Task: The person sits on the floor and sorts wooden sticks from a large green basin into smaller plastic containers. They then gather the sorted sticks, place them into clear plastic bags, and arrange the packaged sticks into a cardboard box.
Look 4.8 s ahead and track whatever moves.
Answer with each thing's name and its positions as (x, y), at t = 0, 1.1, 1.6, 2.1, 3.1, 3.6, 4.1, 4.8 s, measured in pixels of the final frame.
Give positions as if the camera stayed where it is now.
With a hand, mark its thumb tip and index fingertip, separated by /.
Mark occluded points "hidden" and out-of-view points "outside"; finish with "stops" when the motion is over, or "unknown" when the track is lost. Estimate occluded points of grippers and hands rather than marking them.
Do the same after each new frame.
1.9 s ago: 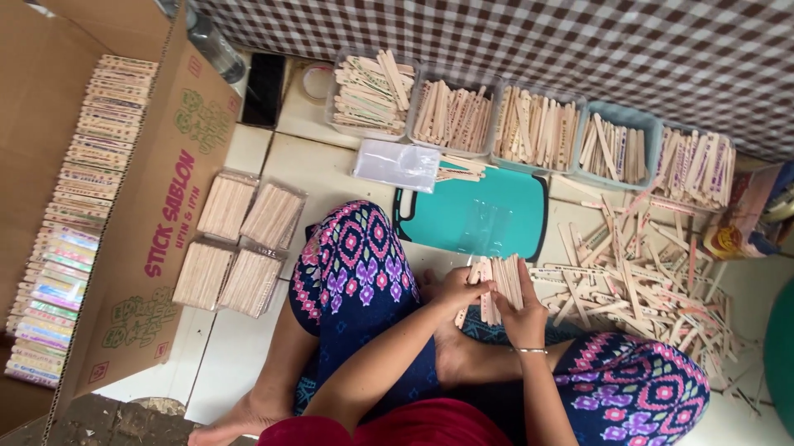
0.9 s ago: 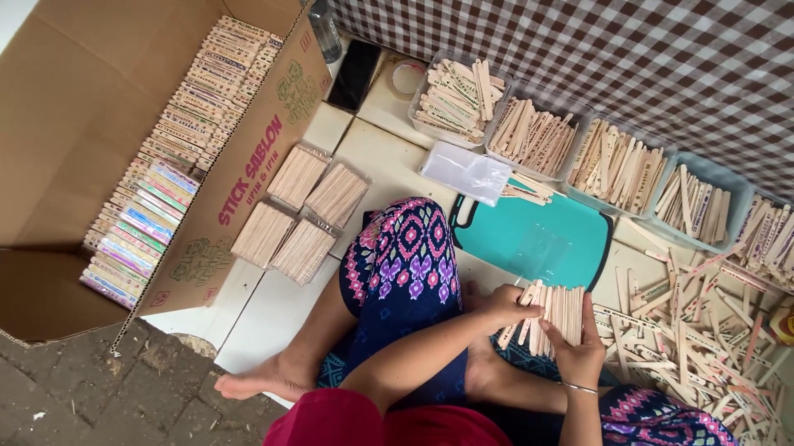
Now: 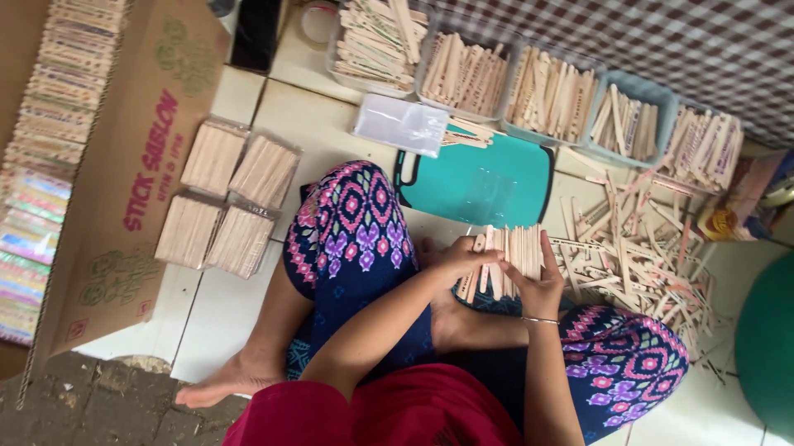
bundle of wooden sticks: (511, 256) (507, 255) (510, 257) (513, 255) (513, 255) (522, 256) (529, 253) (578, 239)
left hand: (495, 256)/(485, 256) (487, 254)/(477, 253) (491, 257)/(483, 255) (504, 256)/(500, 245) (502, 241)/(496, 250) (501, 259)/(502, 251) (510, 263)/(507, 249) (534, 245)/(524, 233)
right hand: (505, 262)/(550, 230) (499, 265)/(544, 230) (500, 266)/(546, 228) (502, 267)/(549, 233) (485, 267)/(553, 229) (497, 266)/(564, 229) (503, 268)/(572, 229) (542, 251)/(614, 216)

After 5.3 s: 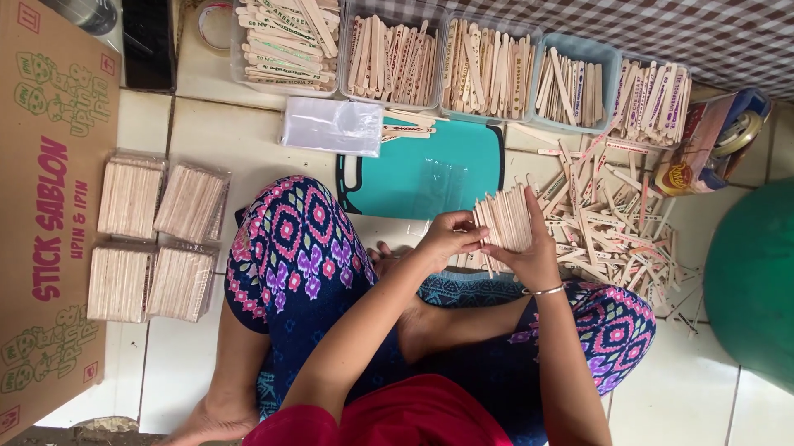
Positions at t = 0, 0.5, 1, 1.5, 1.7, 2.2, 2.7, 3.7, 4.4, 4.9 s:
bundle of wooden sticks: (504, 221) (462, 207) (435, 181) (454, 183) (453, 182) (454, 191) (453, 185) (480, 182) (480, 174) (489, 169)
clear plastic bag: (440, 192) (440, 192) (440, 192) (440, 192) (440, 192) (440, 192) (440, 192) (429, 179) (424, 176) (437, 188)
small bunch of printed sticks: (478, 259) (478, 259) (478, 259) (479, 236) (518, 225) hidden hidden hidden hidden hidden
left hand: (490, 229)/(486, 216) (467, 190)/(457, 175) (446, 182)/(426, 163) (446, 201)/(451, 160) (445, 201)/(450, 160) (446, 209)/(452, 167) (444, 210)/(454, 163) (437, 234)/(431, 193) (428, 209)/(433, 202) (427, 218)/(438, 213)
right hand: (482, 249)/(533, 184) (462, 234)/(469, 180) (441, 204)/(446, 166) (471, 245)/(492, 228) (520, 226)/(525, 218) (507, 173)/(505, 160) (472, 174)/(473, 148) (478, 210)/(499, 173) (476, 205)/(501, 169) (483, 198)/(508, 166)

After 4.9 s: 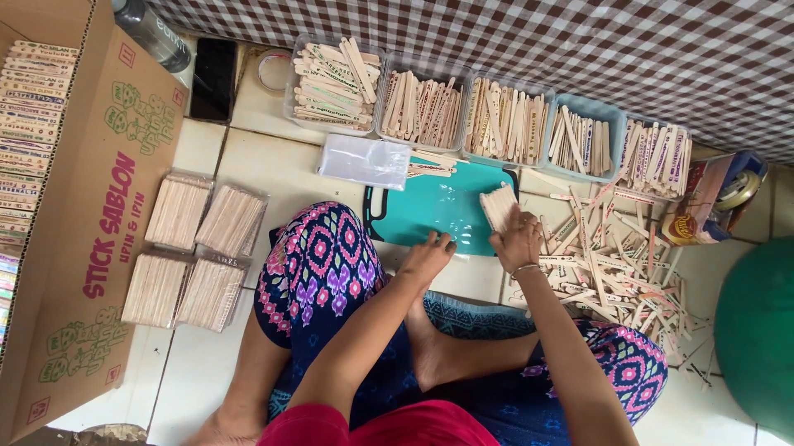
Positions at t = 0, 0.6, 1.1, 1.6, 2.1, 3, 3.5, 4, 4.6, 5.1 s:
bundle of wooden sticks: (500, 209) (475, 267) (465, 272) (472, 265) (475, 249) (457, 239) (434, 233) (442, 218) stops
clear plastic bag: (454, 221) (444, 207) (440, 206) (448, 209) (439, 209) (433, 220) (434, 231) (445, 215) stops
left hand: (441, 251)/(451, 246) (444, 248)/(443, 250) (447, 242)/(442, 244) (449, 247)/(448, 243) (445, 252)/(453, 247) (443, 256)/(461, 222) (463, 247)/(466, 221) (454, 229)/(461, 205) stops
right hand: (494, 236)/(519, 208) (482, 299)/(491, 258) (475, 305)/(476, 260) (476, 294)/(482, 254) (476, 279)/(487, 240) (459, 260)/(468, 217) (469, 231)/(470, 228) (483, 215)/(490, 204) (478, 209)/(486, 197) (486, 219)/(485, 211)

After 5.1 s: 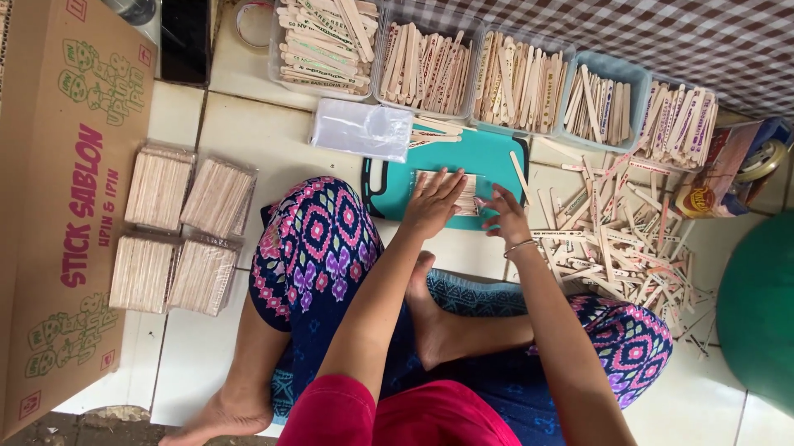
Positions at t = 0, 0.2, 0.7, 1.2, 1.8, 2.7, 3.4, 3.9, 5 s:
printed wooden stick: hidden hidden hidden hidden (436, 141) (490, 170) (501, 182) (489, 191) (474, 221)
printed wooden stick: hidden hidden hidden hidden (434, 141) (492, 171) (512, 177) stops
wooden stick with dark lettering: hidden hidden hidden hidden (428, 150) (446, 162) stops
right hand: (494, 197)/(493, 187) (499, 199)/(489, 197) (487, 203)/(484, 196) (475, 193)/(483, 184) (461, 163)/(452, 152) (507, 196)/(509, 185) (514, 209)/(515, 201) (506, 213)/(507, 206) (500, 220)/(494, 218)

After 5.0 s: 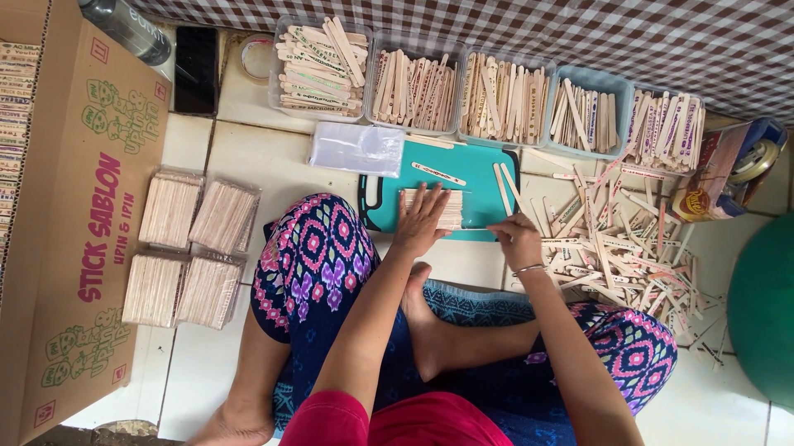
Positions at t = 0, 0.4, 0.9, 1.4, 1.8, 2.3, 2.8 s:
printed wooden stick: (469, 229) (452, 230) hidden hidden hidden hidden hidden
printed wooden stick: (501, 188) (501, 188) (501, 188) (501, 188) (499, 190) (495, 222) (481, 229)
right hand: (495, 228)/(488, 226) (470, 226)/(475, 213) (470, 220)/(472, 208) (470, 222)/(472, 214) (495, 213)/(498, 205) (509, 232)/(503, 225) (481, 234)/(484, 228)

